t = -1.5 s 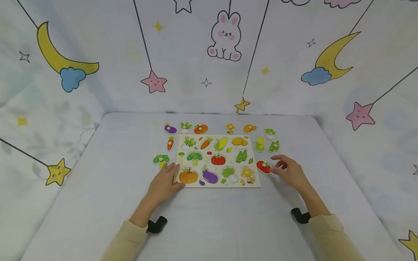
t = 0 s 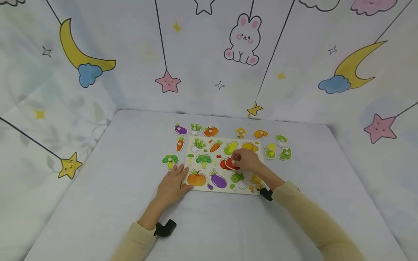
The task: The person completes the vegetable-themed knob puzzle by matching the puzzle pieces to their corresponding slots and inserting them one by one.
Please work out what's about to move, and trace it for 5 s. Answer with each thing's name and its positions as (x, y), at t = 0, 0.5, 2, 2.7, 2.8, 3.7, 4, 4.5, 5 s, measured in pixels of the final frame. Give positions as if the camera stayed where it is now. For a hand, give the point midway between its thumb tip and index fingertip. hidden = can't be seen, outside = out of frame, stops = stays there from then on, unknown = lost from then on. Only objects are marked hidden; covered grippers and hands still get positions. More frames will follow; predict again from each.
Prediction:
yellow corn puzzle piece: (270, 152) (270, 152) (270, 152) (271, 150) (271, 150) (247, 145) (232, 148) stops
right hand: (234, 163) (227, 164) (227, 163) (274, 148) (274, 149) (250, 143) (236, 146) (233, 148) (241, 145)

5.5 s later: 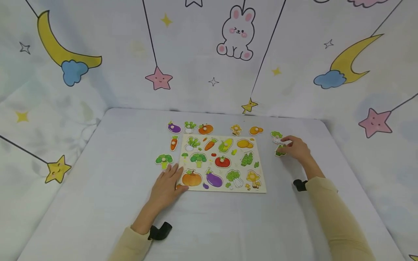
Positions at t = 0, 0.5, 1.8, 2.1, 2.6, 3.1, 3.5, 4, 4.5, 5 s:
green pea pod puzzle piece: (281, 151) (281, 150) (247, 160) stops
green and white cabbage puzzle piece: (277, 137) (277, 137) (277, 137) (277, 137) (277, 137) (277, 137) (276, 137) (255, 147) (235, 176) (235, 178)
right hand: (281, 146) (283, 151) (248, 160) (248, 160) (264, 142) (281, 138) (279, 138) (258, 149) (237, 178) (236, 182)

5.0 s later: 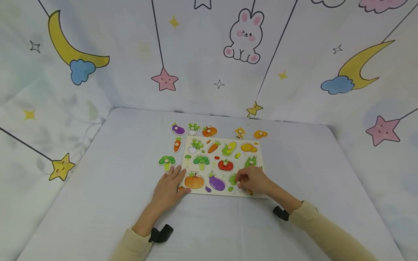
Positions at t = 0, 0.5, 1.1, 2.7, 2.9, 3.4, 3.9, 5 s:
orange-brown potato puzzle piece: (261, 134) (261, 134) (260, 133) (248, 147) stops
yellow mushroom puzzle piece: (240, 133) (240, 133) (240, 133) (240, 133) (240, 133) (240, 133) (242, 133) (258, 184)
right hand: (239, 186) (249, 151) (262, 134) (250, 148) (248, 144) (242, 133) (244, 132) (259, 184)

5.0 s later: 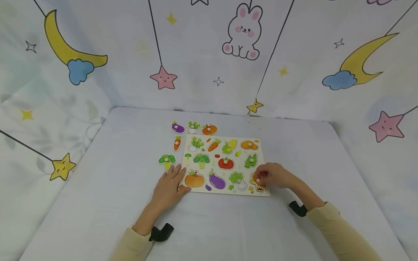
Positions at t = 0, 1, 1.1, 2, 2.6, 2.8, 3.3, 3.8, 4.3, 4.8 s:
green broccoli puzzle piece: (167, 160) (167, 160) (167, 160) (166, 161) (178, 159) (192, 159) (201, 161) stops
right hand: (259, 183) (265, 169) (266, 168) (265, 171) stops

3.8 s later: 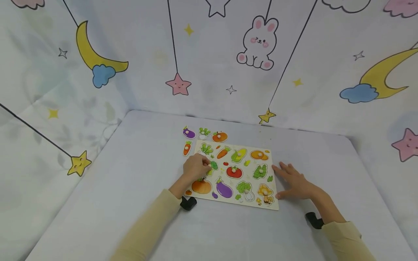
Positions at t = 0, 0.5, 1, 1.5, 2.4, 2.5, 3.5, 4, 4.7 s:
orange carrot puzzle piece: (187, 149) (187, 148) (187, 147) (206, 143) (223, 152) stops
purple eggplant puzzle piece: (189, 133) (189, 133) (189, 133) (189, 133) (189, 133) (189, 133) (190, 134) (193, 139) (222, 186)
left hand: (211, 168) (190, 148) (188, 149) (207, 143) (225, 154) (225, 154) (189, 133) (191, 138) (221, 182)

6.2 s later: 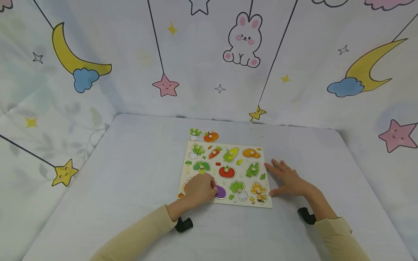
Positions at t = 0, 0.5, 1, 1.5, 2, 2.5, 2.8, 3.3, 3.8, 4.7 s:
white leafy radish puzzle piece: (195, 135) (195, 135) (195, 135) (196, 134) (196, 141) (198, 151) stops
left hand: (216, 191) (216, 173) (195, 132) (196, 133) (197, 141) (198, 153) (198, 152) (200, 149) (212, 133) unknown

